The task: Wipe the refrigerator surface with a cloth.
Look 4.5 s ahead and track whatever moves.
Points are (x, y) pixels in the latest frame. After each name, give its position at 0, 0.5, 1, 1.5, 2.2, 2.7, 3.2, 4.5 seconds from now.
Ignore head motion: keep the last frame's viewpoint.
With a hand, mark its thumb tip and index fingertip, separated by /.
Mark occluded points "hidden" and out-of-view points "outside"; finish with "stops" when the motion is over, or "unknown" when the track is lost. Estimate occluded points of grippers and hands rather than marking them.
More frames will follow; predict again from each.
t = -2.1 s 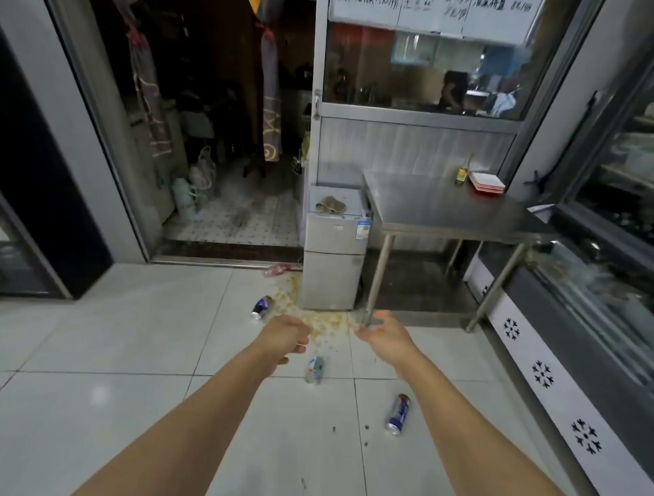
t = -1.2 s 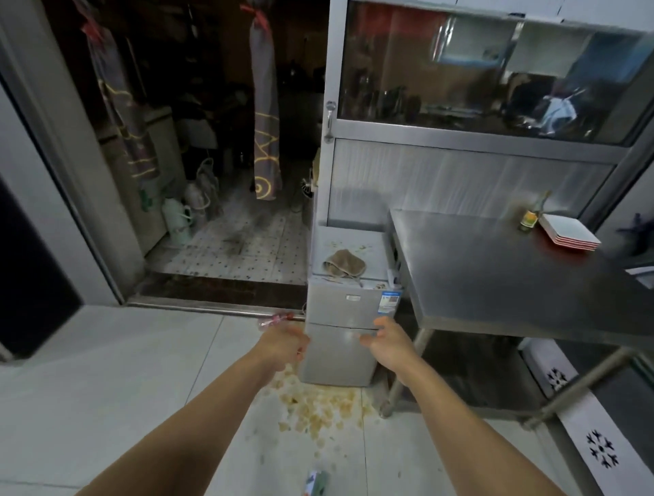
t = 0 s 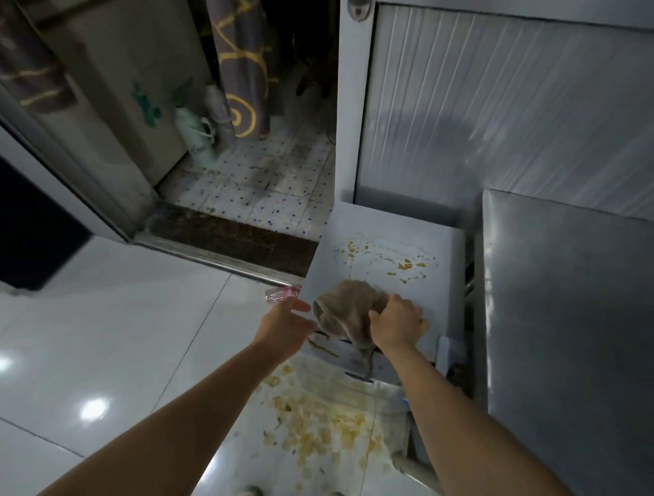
brown cloth: (349, 311) (361, 297) (366, 291) (345, 270) (364, 254) (414, 278) (430, 283) (345, 227)
left hand: (312, 326)/(310, 315) (309, 286)/(312, 278) (345, 274)/(352, 272) (323, 255)/(327, 245) (323, 239)/(328, 222) (349, 263)/(353, 230) (353, 266)/(348, 221) (313, 257)/(313, 219)
right hand: (375, 307)/(392, 302) (391, 285)/(386, 277) (388, 261)/(390, 256) (380, 263)/(383, 257) (342, 247)/(350, 237) (403, 277)/(403, 256) (425, 271)/(437, 255) (336, 223)/(339, 210)

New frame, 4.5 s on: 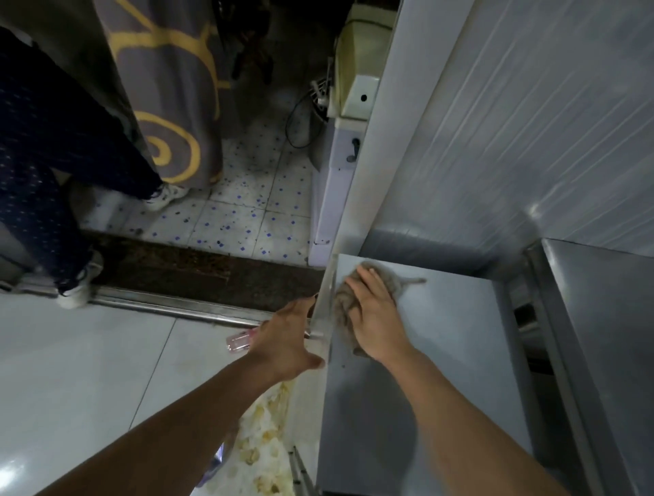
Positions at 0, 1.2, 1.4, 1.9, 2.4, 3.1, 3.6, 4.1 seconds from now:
brown cloth: (363, 300) (476, 393) (494, 412) (513, 436) (447, 411) (342, 469) outside outside
left hand: (327, 359)/(315, 291) (354, 405)/(355, 339) (373, 415)/(375, 354) (359, 469)/(348, 396) (325, 469)/(330, 407) outside/(295, 417) outside/(406, 460) outside/(413, 464)
right hand: (349, 295)/(348, 271) (458, 391)/(462, 355) (479, 407)/(477, 370) (488, 433)/(504, 390) (428, 404)/(432, 364) outside/(319, 454) outside/(449, 492) outside

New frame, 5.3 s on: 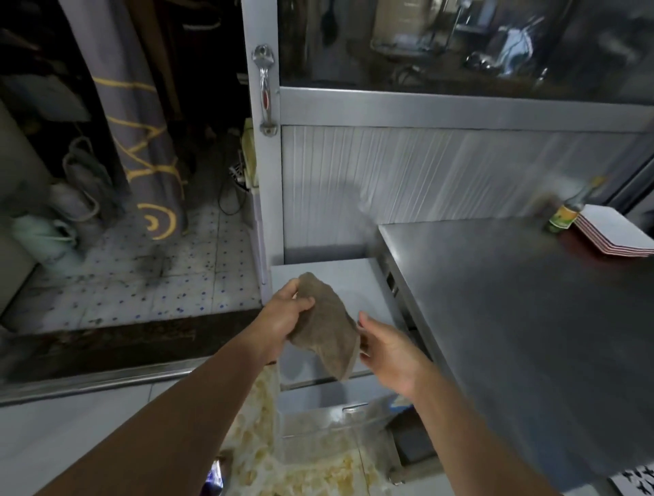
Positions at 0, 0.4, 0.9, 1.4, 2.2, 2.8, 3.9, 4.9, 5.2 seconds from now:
brown cloth: (326, 325) (357, 293) (335, 290) (319, 262) (336, 258) (328, 312) (306, 281) (285, 271) (283, 272)
left hand: (312, 296)/(321, 287) (334, 283)/(329, 289) (323, 282)/(321, 255) (304, 259)/(307, 238) (307, 253)/(306, 233) (306, 308)/(306, 301) (277, 304)/(278, 284) (280, 304)/(271, 288) (280, 302)/(272, 288)
right hand: (347, 315)/(336, 325) (382, 290)/(368, 274) (350, 284)/(346, 262) (334, 258)/(331, 233) (358, 251)/(351, 231) (349, 308)/(346, 303) (290, 283)/(286, 271) (280, 275)/(275, 257) (278, 282)/(269, 266)

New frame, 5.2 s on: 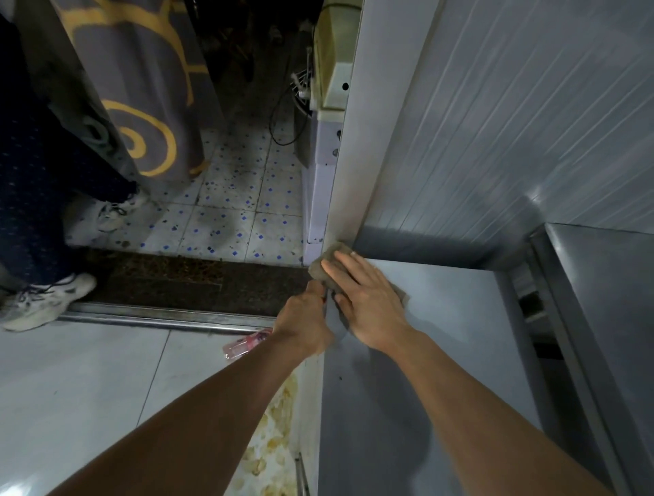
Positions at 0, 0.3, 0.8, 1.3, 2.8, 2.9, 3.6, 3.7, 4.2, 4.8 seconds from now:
brown cloth: (349, 276) (383, 273) (424, 276) (507, 325) (362, 334) (359, 346) (340, 390) (344, 425) (387, 420) (492, 420)
left hand: (336, 330)/(326, 297) (329, 332)/(337, 273) (383, 321)/(385, 279) (389, 321)/(386, 285) (347, 389)/(330, 337) (342, 402)/(329, 347) (304, 438)/(302, 415) (298, 448)/(290, 437) (329, 440)/(333, 376) (406, 463)/(408, 404)
right hand: (337, 292)/(326, 259) (387, 281)/(377, 248) (425, 285)/(419, 248) (494, 344)/(515, 313) (351, 351)/(344, 309) (348, 365)/(338, 324) (331, 414)/(305, 390) (325, 446)/(301, 424) (377, 443)/(369, 398) (493, 437)/(502, 390)

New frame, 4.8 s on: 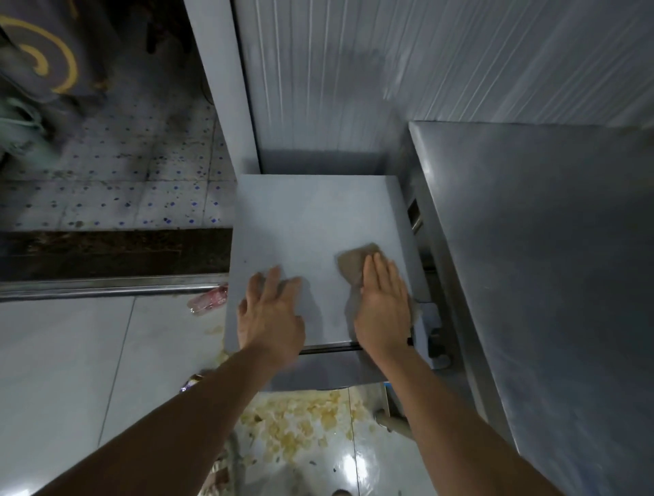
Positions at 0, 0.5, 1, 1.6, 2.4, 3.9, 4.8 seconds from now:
brown cloth: (368, 276) (394, 276) (408, 297) (331, 314) (241, 332) (391, 328) (423, 351)
left hand: (297, 311)/(299, 271) (298, 311)/(297, 269) (298, 316)/(298, 272) (245, 343)/(244, 298) (213, 381)/(213, 346) (295, 366)/(309, 322) (300, 377)/(307, 335)
right hand: (368, 288)/(375, 253) (385, 296)/(399, 260) (403, 314)/(412, 305) (351, 333)/(341, 300) (227, 358)/(219, 325) (397, 360)/(401, 340) (410, 377)/(428, 332)

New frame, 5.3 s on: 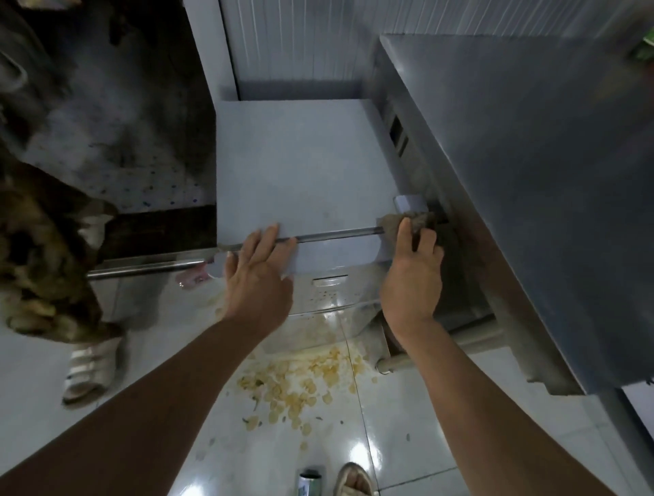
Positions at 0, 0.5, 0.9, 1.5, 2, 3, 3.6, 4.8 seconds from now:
brown cloth: (403, 229) (393, 247) (341, 251) (269, 263) (246, 300) (288, 298) (337, 278) (372, 270)
left hand: (288, 271)/(292, 228) (249, 288)/(255, 249) (249, 275)/(251, 250) (215, 302)/(190, 280) (207, 317)/(180, 291) (244, 291)/(215, 282) (243, 289)/(219, 284) (298, 286)/(305, 268)
right hand: (398, 271)/(409, 223) (385, 276)/(395, 232) (341, 275)/(344, 238) (281, 275)/(266, 253) (252, 312)/(219, 306) (298, 300)/(279, 292) (338, 289)/(337, 271) (364, 274)/(395, 259)

